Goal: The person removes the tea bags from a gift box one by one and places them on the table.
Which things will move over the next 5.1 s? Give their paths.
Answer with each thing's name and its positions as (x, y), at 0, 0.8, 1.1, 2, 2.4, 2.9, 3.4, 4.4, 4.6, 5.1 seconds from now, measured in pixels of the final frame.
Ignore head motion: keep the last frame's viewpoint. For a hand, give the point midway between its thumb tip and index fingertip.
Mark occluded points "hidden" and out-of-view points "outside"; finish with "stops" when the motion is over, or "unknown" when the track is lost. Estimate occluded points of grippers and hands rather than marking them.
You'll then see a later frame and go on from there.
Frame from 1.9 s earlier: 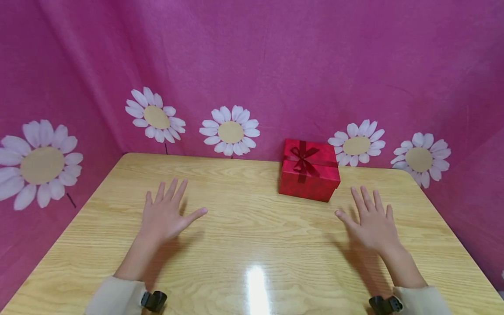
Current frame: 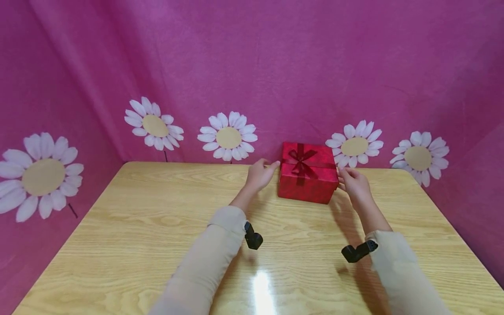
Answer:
red gift box base: (306, 191) (304, 194) (301, 200) (291, 213) (285, 219) (280, 225) (274, 232) (264, 248) (263, 251) (260, 261)
red box lid with ribbon bow: (309, 163) (307, 166) (305, 171) (295, 182) (288, 186) (282, 191) (275, 196) (265, 210) (264, 213) (262, 221)
left hand: (277, 162) (283, 170) (280, 174) (269, 186) (264, 193) (257, 198) (249, 205) (236, 220) (235, 223) (232, 230)
right hand: (339, 167) (332, 174) (330, 178) (323, 189) (318, 193) (312, 198) (306, 201) (298, 214) (298, 217) (296, 226)

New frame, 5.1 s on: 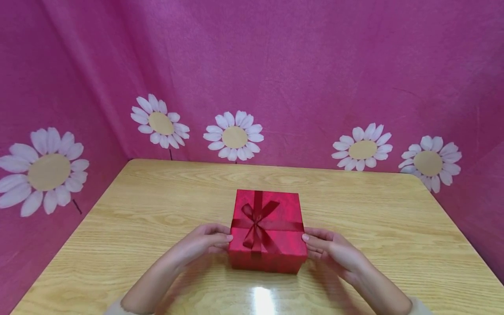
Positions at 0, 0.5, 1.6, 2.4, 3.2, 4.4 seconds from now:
red box lid with ribbon bow: (268, 223) (268, 230) (268, 231) (267, 226) (268, 221) (288, 208)
left hand: (237, 231) (235, 239) (239, 221) (237, 218) (238, 213) (255, 199)
right hand: (302, 229) (303, 236) (300, 223) (298, 218) (301, 216) (322, 202)

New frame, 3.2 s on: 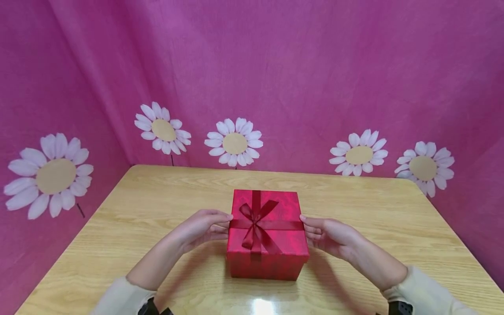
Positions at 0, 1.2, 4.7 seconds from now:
red box lid with ribbon bow: (268, 223) (287, 211) (368, 246)
left hand: (238, 216) (255, 201) unknown
right hand: (300, 218) (319, 203) (390, 237)

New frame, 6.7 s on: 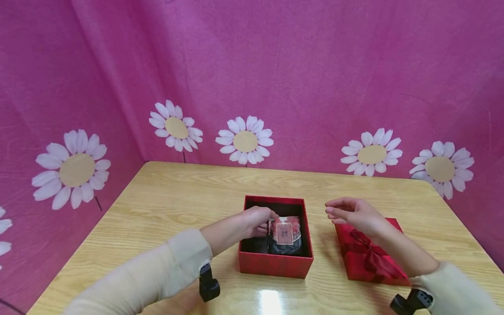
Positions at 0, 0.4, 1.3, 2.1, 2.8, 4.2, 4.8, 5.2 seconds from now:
pink and black tea bag: (285, 234) (285, 234) (286, 235) (290, 231) (290, 230) (281, 200) (255, 176) (238, 179)
left hand: (280, 217) (281, 219) (280, 216) (288, 224) (288, 222) (272, 193) (244, 174) (231, 177)
right hand: (326, 206) (314, 215) (308, 222) stops

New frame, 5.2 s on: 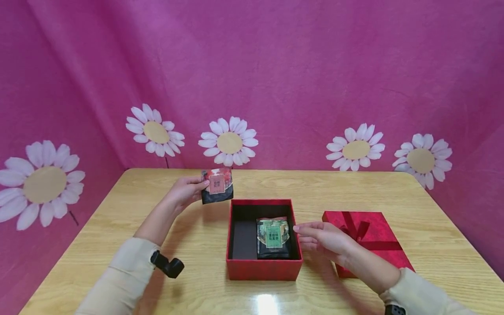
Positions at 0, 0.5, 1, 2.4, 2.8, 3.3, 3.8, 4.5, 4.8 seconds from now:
pink and black tea bag: (217, 186) (210, 191) (210, 193) (211, 202) stops
left hand: (216, 181) (210, 187) (208, 191) (217, 183) (225, 183) (237, 182) (254, 192) (269, 219) (268, 218)

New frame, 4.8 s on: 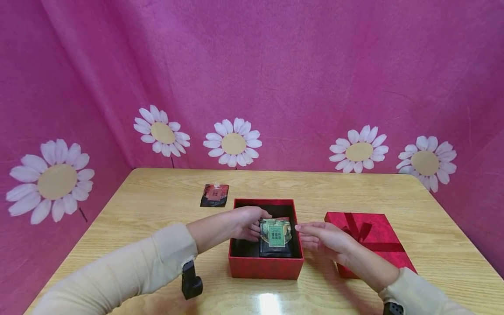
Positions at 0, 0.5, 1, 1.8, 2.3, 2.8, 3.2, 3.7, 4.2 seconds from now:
green and black tea bag: (276, 237) (280, 231) (283, 235) (282, 230) (271, 224) (258, 202) (244, 184) (218, 173) (201, 176)
left hand: (271, 218) (277, 212) (285, 223) (278, 220) (271, 213) (259, 193) (242, 177) (218, 168) (202, 171)

